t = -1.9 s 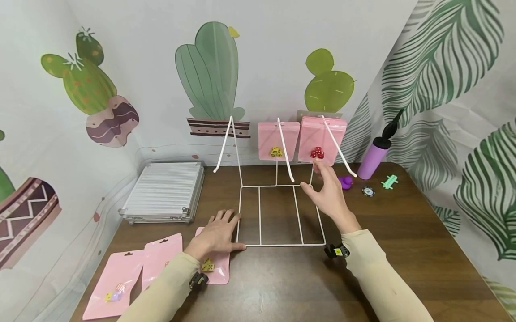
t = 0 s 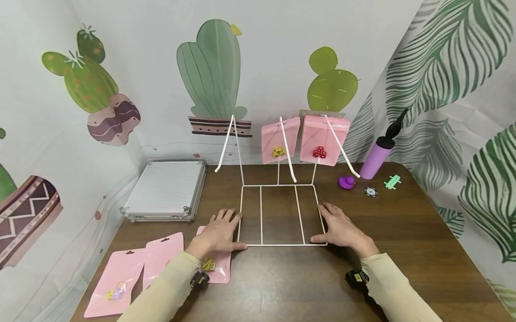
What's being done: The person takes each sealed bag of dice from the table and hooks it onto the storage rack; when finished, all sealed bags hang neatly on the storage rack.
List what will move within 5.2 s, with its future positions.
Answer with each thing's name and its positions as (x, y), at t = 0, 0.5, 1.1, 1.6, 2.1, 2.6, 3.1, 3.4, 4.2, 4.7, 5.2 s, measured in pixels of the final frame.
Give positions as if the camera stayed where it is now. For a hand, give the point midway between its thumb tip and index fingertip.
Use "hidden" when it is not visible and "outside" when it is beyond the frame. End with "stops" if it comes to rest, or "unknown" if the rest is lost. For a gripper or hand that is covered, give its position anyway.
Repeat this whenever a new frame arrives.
pink bag with yellow dice: (214, 259) (214, 259) (214, 259) (214, 259) (214, 259) (214, 259) (215, 253) (216, 253) (218, 253) (220, 251) (236, 245)

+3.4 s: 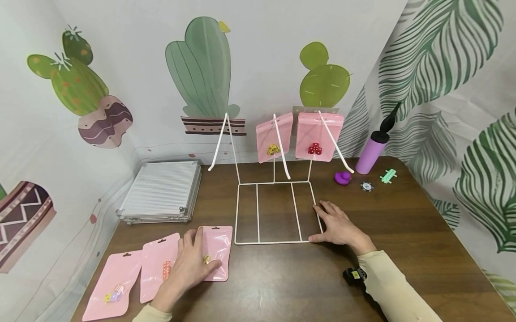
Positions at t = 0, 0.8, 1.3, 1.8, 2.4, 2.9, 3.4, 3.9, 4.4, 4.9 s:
pink bag with yellow dice: (213, 253) (215, 253) (217, 251) (232, 244) (259, 234) (274, 226) (284, 216) (283, 206) (282, 200) (279, 175)
left hand: (211, 245) (210, 246) (210, 241) (224, 236) (248, 228) (262, 222) (270, 213) (270, 203) (271, 196) (270, 171)

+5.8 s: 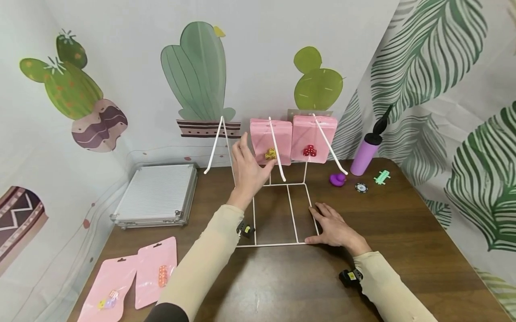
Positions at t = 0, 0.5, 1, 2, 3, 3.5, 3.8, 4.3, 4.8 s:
left hand: (262, 146) (261, 151) (261, 170) (221, 219) (170, 253) (156, 261) (154, 262) (152, 264) (150, 266)

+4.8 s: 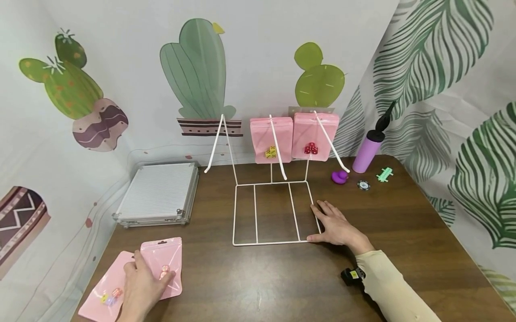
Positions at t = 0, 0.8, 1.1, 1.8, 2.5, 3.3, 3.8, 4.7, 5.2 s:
pink bag with orange dice: (163, 267) (164, 269) (163, 268) (167, 259) (181, 247) (197, 227) (202, 214) (206, 201) (210, 190)
left hand: (152, 265) (154, 265) (152, 263) (157, 252) (173, 240) (191, 219) (194, 208) (198, 194) (203, 182)

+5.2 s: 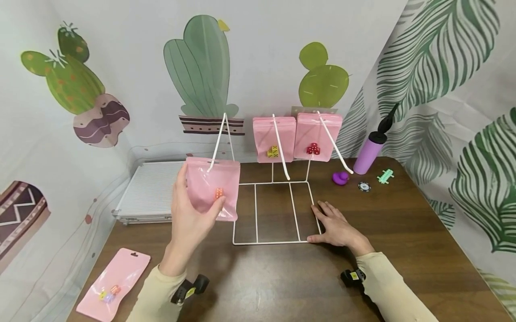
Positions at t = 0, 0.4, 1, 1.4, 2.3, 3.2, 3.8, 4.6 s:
pink bag with orange dice: (213, 189) (224, 143) (227, 135) stops
left hand: (205, 180) (219, 137) (221, 136) (222, 140) (197, 163) (144, 209) (132, 235) (118, 262)

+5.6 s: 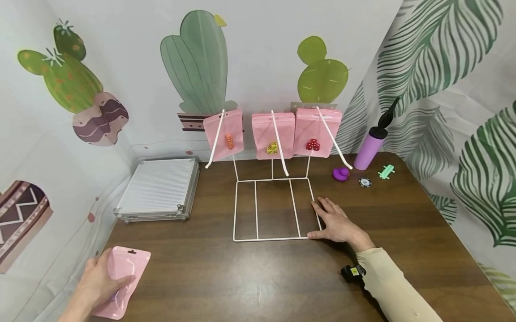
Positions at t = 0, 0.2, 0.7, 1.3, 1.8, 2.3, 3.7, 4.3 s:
pink bag with multicolored dice: (121, 281) (122, 279) (124, 275) (136, 264) (155, 254) (169, 246) (186, 217) (187, 205)
left hand: (120, 262) (120, 260) (119, 255) (133, 242) (153, 234) (169, 226) (192, 198) (195, 185)

